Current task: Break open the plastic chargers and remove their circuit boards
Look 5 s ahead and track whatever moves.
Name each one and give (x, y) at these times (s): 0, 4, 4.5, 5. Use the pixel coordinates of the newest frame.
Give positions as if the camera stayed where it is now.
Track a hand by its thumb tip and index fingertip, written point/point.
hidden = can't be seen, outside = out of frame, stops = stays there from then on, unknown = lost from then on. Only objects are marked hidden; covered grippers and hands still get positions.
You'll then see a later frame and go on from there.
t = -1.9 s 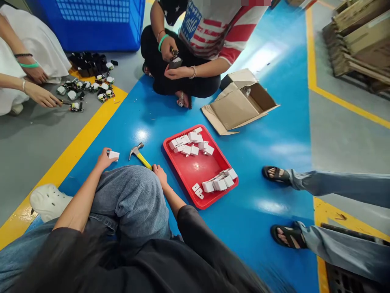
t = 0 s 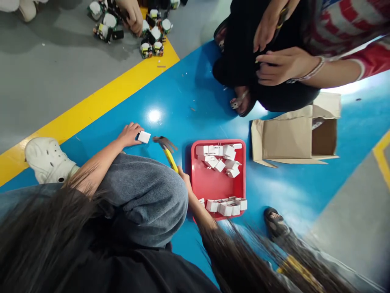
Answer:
yellow and black claw hammer: (171, 159) (176, 178) (176, 178) hidden
small flat white charger cover: hidden (215, 206) (220, 186) (230, 182)
right hand: (172, 168)/(174, 174) (205, 201)/(209, 195) (210, 179)/(219, 177) (161, 146)/(164, 130)

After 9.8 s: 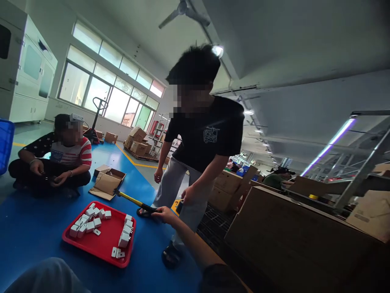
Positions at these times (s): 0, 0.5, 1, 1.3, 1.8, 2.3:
yellow and black claw hammer: hidden (109, 246) (84, 292) outside outside outside

